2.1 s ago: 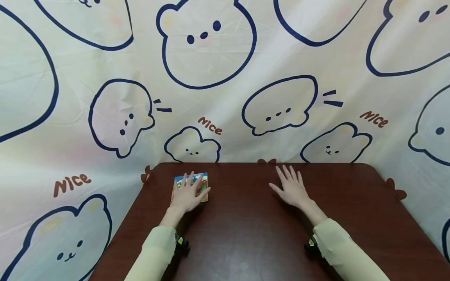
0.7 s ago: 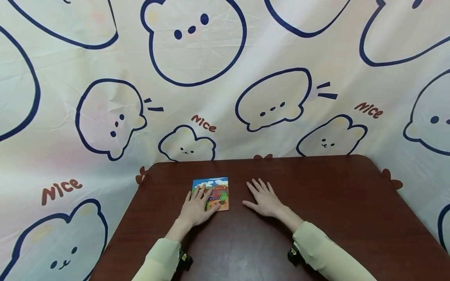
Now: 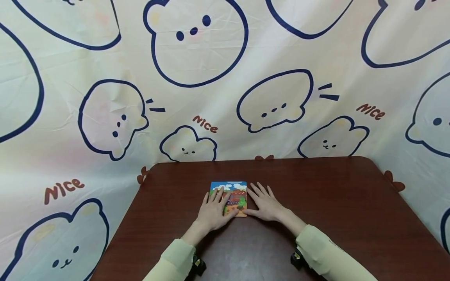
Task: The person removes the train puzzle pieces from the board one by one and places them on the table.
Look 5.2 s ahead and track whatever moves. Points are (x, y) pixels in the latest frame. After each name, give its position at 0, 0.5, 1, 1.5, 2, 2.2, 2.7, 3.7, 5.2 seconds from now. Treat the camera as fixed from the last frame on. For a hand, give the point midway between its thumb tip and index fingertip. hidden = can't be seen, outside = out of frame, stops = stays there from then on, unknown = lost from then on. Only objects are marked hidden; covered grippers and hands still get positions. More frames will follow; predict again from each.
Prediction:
white cloud and red corner puzzle piece: hidden (243, 190) (244, 191) (245, 190) (245, 188) (245, 187) (246, 186) (242, 187) (284, 185)
right hand: (240, 199) (244, 201) (247, 199) (242, 194) (239, 190) (238, 188) (239, 188) (237, 189) (282, 183)

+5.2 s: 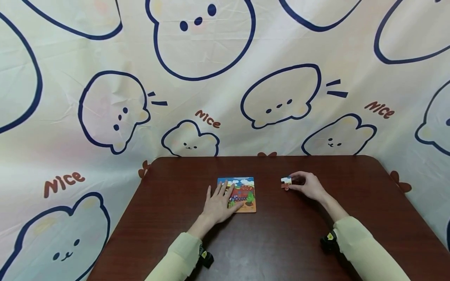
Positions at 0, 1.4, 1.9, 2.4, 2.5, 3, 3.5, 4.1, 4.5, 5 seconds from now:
blue sky and cloud edge puzzle piece: (236, 183) (236, 183) (236, 183) (236, 183) (236, 183) (236, 183) (235, 182) (257, 178) (271, 179) (275, 181)
right hand: (285, 182) (249, 179) (239, 181) (236, 183) (236, 184) (233, 182) (234, 181) (255, 177) (270, 177) (274, 181)

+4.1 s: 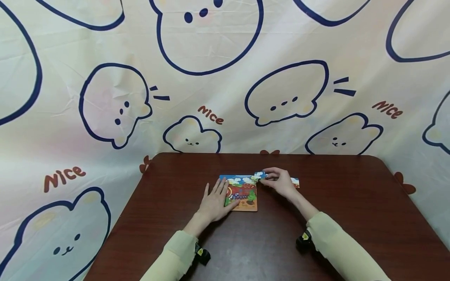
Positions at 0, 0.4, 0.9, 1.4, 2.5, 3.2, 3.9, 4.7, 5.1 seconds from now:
blue sky and cloud edge puzzle piece: (259, 176) (274, 178) (278, 180) stops
right hand: (257, 175) (273, 176) (276, 179) (278, 181) (270, 174) (235, 178) (227, 182) (225, 180) (224, 179)

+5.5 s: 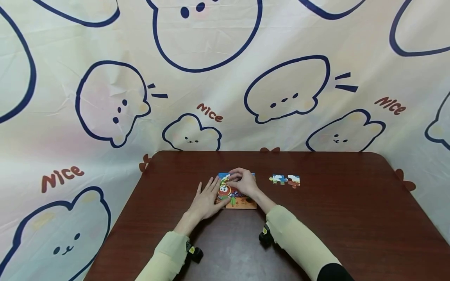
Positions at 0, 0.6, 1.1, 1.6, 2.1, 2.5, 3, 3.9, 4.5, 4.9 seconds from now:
blue and green corner puzzle piece: (226, 180) (227, 177) (246, 171) (262, 175) (263, 178) (263, 179) (264, 179) (265, 175) stops
right hand: (223, 178) (225, 175) (244, 168) (260, 173) (261, 177) (263, 178) (262, 175) (244, 189) stops

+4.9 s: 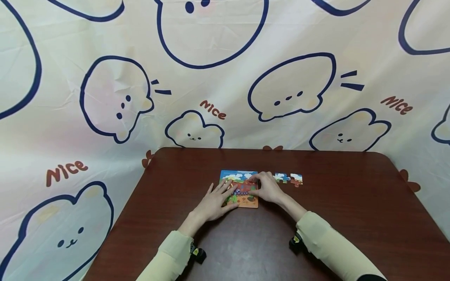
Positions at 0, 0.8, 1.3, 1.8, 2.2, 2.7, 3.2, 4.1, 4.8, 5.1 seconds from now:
red and green edge puzzle piece: (250, 187) (250, 187) (249, 187) (248, 187) (248, 187) (248, 187) (251, 185) (279, 188) (294, 190) (299, 192)
right hand: (244, 187) (246, 185) (246, 186) (244, 184) (245, 185) (246, 186) (249, 183) (278, 187) (293, 188) (298, 189)

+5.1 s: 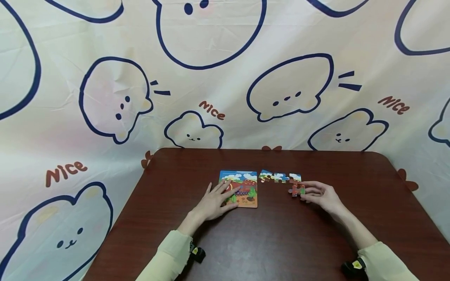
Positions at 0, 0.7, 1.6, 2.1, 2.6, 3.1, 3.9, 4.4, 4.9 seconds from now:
right hand: (297, 189) (296, 191) (296, 194) (297, 194) (297, 192) (295, 180) (254, 185) (239, 185) (237, 187)

